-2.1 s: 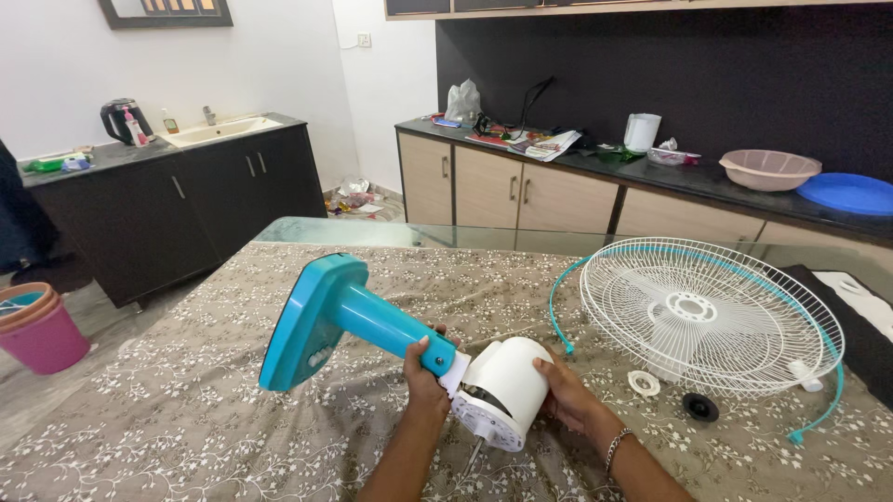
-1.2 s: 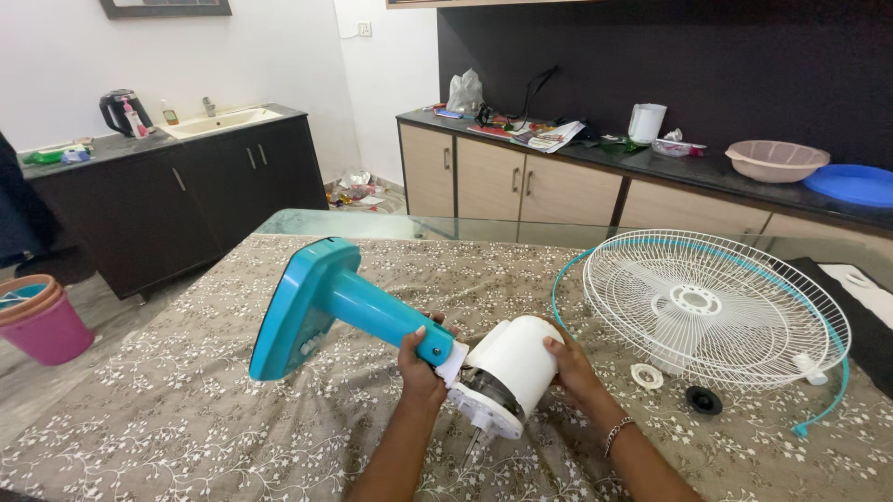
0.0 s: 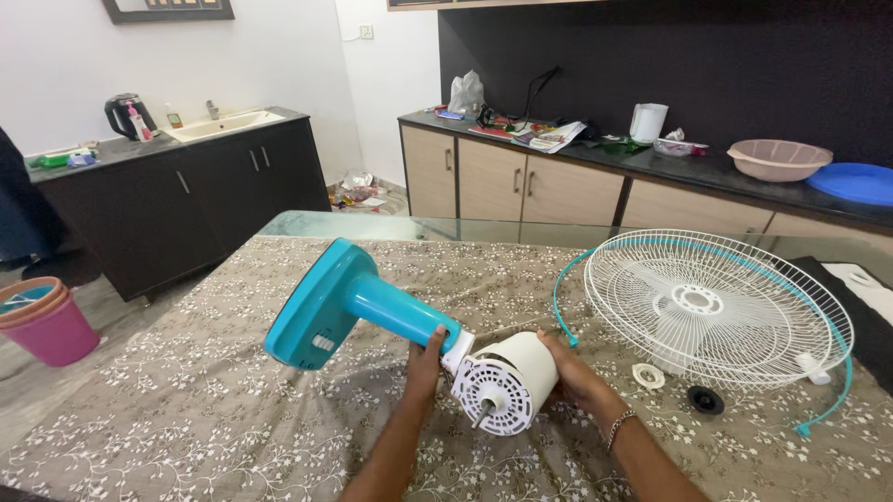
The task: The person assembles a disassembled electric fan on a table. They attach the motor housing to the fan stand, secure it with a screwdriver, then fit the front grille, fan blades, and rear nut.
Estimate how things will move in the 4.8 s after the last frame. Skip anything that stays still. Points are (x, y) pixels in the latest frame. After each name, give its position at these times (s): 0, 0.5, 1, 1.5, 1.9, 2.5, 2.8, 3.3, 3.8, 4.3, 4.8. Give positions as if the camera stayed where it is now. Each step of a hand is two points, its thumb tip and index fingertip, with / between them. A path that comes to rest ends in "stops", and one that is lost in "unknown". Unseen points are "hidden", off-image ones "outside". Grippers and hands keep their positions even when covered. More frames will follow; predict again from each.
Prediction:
teal fan stand: (356, 296) (330, 339) (327, 348) (330, 344) (326, 341) (320, 370) (324, 370) (317, 377) (315, 384) (323, 367) (327, 374)
white fan motor housing: (507, 382) (491, 360) (495, 348) (499, 346) stops
left hand: (440, 326)/(433, 320) (403, 323)/(412, 330) (411, 328)/(418, 343) (446, 378)/(430, 309) (440, 354)/(436, 323) (447, 367)/(442, 335) (490, 377)/(480, 286) (508, 377)/(485, 304) (509, 372)/(481, 298) (499, 377)/(480, 303) (463, 369)/(461, 326)
right hand: (541, 331)/(528, 350) (535, 360)/(518, 332) (484, 383)/(520, 321) (491, 374)/(521, 327) (488, 381)/(531, 322) (487, 384)/(539, 324) (488, 383)/(538, 324) (487, 385)/(520, 329) (486, 386)/(533, 328) (483, 387)/(528, 332) (493, 376)/(531, 324)

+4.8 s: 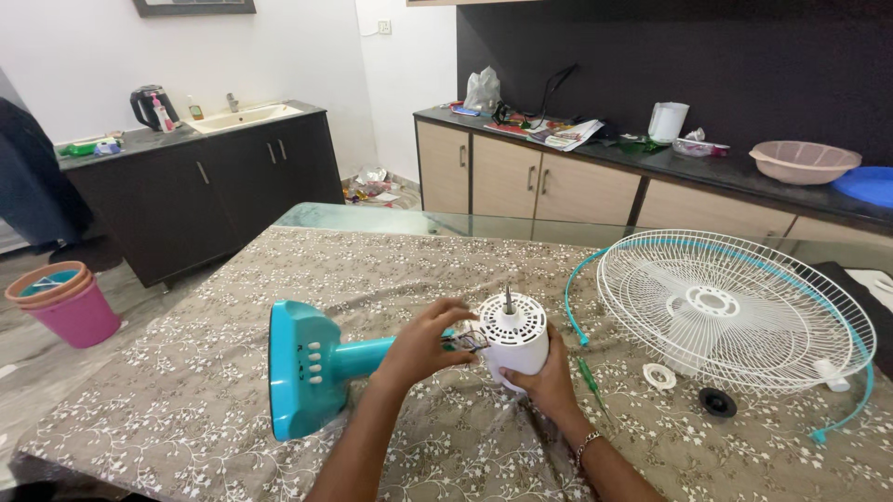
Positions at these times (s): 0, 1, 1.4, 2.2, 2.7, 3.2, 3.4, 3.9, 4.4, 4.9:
teal fan stand: (339, 361) (343, 355) (344, 372) (349, 391) (351, 390) (349, 390) (350, 388) (348, 390) (349, 387) (346, 351)
white fan motor housing: (513, 339) (510, 336) (510, 326) (512, 319) (511, 319) (512, 319) (513, 317) (515, 323) (523, 333) (519, 341)
left hand: (472, 362)/(472, 319) (475, 363)/(453, 311) (479, 343)/(460, 312) (479, 342)/(498, 324) (474, 362)/(487, 353) (485, 366)/(486, 349) (477, 361)/(480, 356) (480, 336)/(455, 296) (511, 325)/(477, 300) (500, 349)/(485, 297)
right hand: (501, 370)/(542, 320) (501, 363)/(540, 307) (483, 380)/(516, 341) (505, 355)/(520, 315) (502, 353)/(520, 313) (502, 355)/(522, 314) (501, 354)/(522, 315) (500, 362)/(538, 319) (520, 363)/(552, 320) (504, 377)/(549, 330)

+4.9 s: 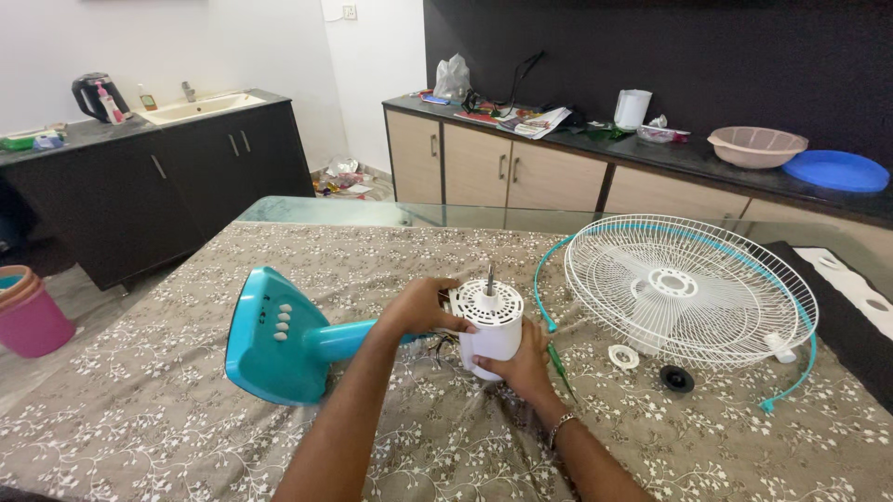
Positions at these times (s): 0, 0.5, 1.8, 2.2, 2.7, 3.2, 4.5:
teal fan stand: (315, 344) (310, 336) (301, 360) (304, 358) (302, 362) (310, 361) (310, 361)
left hand: (471, 335)/(456, 284) (464, 348)/(450, 292) (456, 368)/(439, 311) (457, 365)/(437, 315) (449, 323)/(442, 322) (453, 321)/(450, 314) (430, 361)/(424, 319)
right hand: (476, 362)/(520, 314) (467, 364)/(507, 317) (477, 385)/(501, 319) (475, 385)/(510, 312) (480, 389)/(508, 317) (479, 373)/(508, 320) (473, 361)/(510, 337)

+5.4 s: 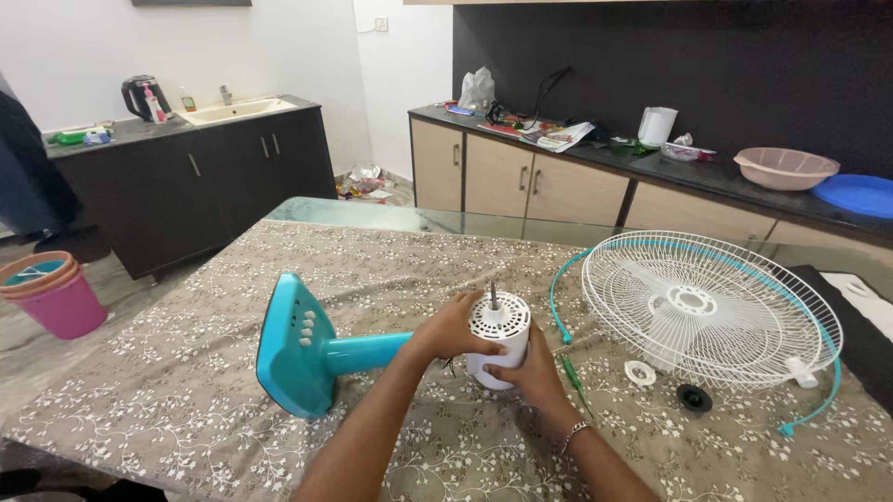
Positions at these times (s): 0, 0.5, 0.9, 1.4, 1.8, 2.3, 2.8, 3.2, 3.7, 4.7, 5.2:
teal fan stand: (333, 356) (341, 328) (340, 341) (333, 343) (326, 358) (327, 360) (327, 358) (330, 355) (326, 360) (325, 357) (329, 351)
white fan motor housing: (500, 336) (503, 336) (500, 348) (502, 351) (505, 364) (504, 364) (504, 358) (502, 351) (508, 360) (507, 356) (504, 346)
left hand: (501, 355)/(479, 287) (500, 366)/(487, 290) (497, 333)/(493, 302) (476, 324)/(464, 336) (476, 341)/(469, 346) (475, 401)/(475, 337) (474, 395)/(475, 324) (472, 389)/(474, 321) (501, 409)/(493, 308) (504, 401)/(498, 308) (500, 392)/(485, 300)
right hand: (484, 370)/(517, 311) (484, 385)/(528, 319) (492, 380)/(521, 327) (490, 394)/(522, 344) (494, 411)/(524, 360) (490, 407)/(527, 355) (490, 394)/(526, 336) (495, 396)/(533, 330) (490, 393)/(519, 341) stops

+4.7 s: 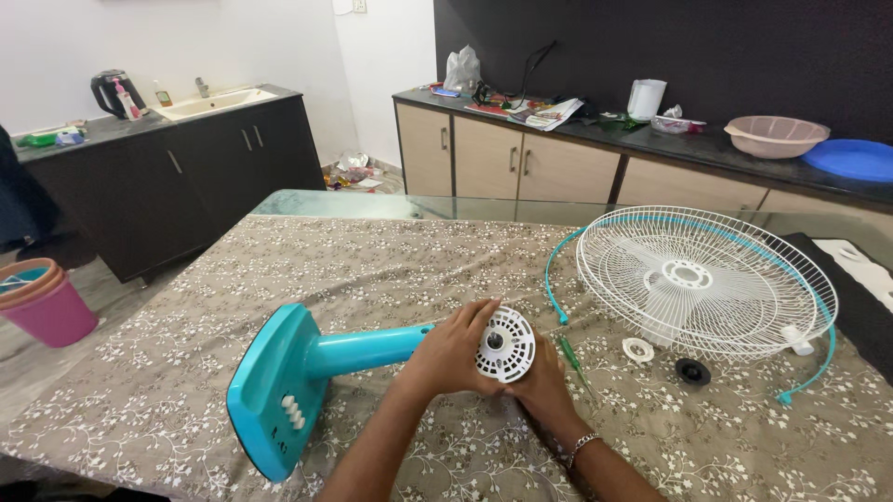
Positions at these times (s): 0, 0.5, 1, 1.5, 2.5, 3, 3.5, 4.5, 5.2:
teal fan stand: (318, 356) (322, 350) (326, 340) (321, 347) (325, 352) (338, 335) stops
white fan motor housing: (505, 346) (501, 336) (494, 330) (497, 333) (504, 328) (508, 331) (504, 323) stops
green screwdriver: (573, 361) (573, 361) (573, 361) (573, 361) (577, 361) (570, 331) (579, 333) (541, 335) (542, 333)
left hand: (503, 392)/(493, 298) (498, 383)/(480, 290) (371, 353)/(372, 364) (462, 377)/(426, 352) (499, 366)/(492, 289) (506, 369)/(499, 300) (509, 363)/(476, 301) (508, 362)/(473, 309) (507, 364)/(472, 309)
right hand: (492, 386)/(524, 329) (492, 382)/(522, 330) (491, 369)/(525, 328) (496, 377)/(526, 333) (572, 362)/(589, 359) (568, 338)/(560, 333) (574, 333)/(574, 324) (532, 339)/(539, 328) (531, 340)/(540, 325)

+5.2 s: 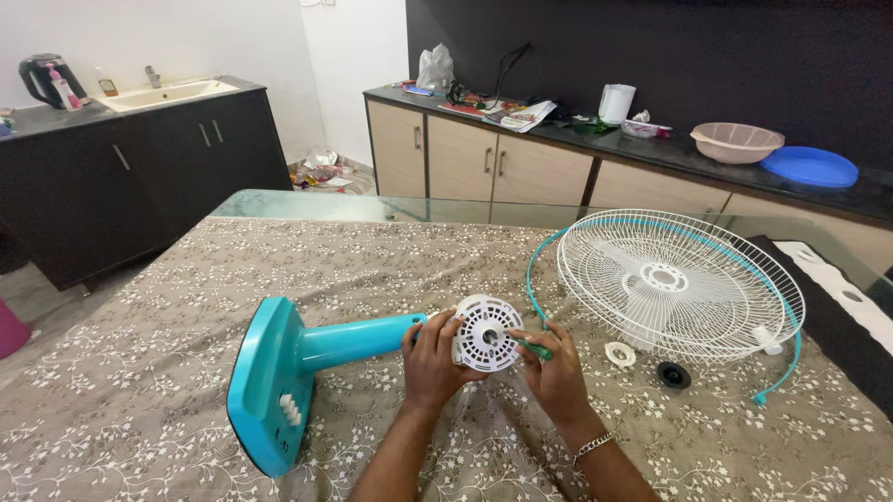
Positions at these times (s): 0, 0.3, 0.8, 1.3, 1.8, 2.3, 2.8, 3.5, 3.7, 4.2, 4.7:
green screwdriver: (532, 346) (533, 344) (525, 339) (515, 326) (519, 323) (522, 321) (526, 318) (512, 314) (509, 314) (506, 312) (499, 313)
left hand: (492, 376)/(457, 320) (490, 376)/(457, 320) (493, 374)/(461, 318) (483, 378)/(488, 289) (481, 363)/(481, 277) (480, 362)/(479, 274) (483, 372)/(464, 280) (478, 370)/(473, 285) stops
right hand: (518, 351)/(528, 336) (521, 348)/(531, 335) (513, 348)/(529, 329) (512, 341)/(513, 325) (511, 340)/(507, 326) (511, 335)/(506, 318) (503, 330)/(503, 312) (510, 321)/(511, 306) (507, 321)/(507, 308) (499, 322)/(505, 306) (489, 322)/(488, 302)

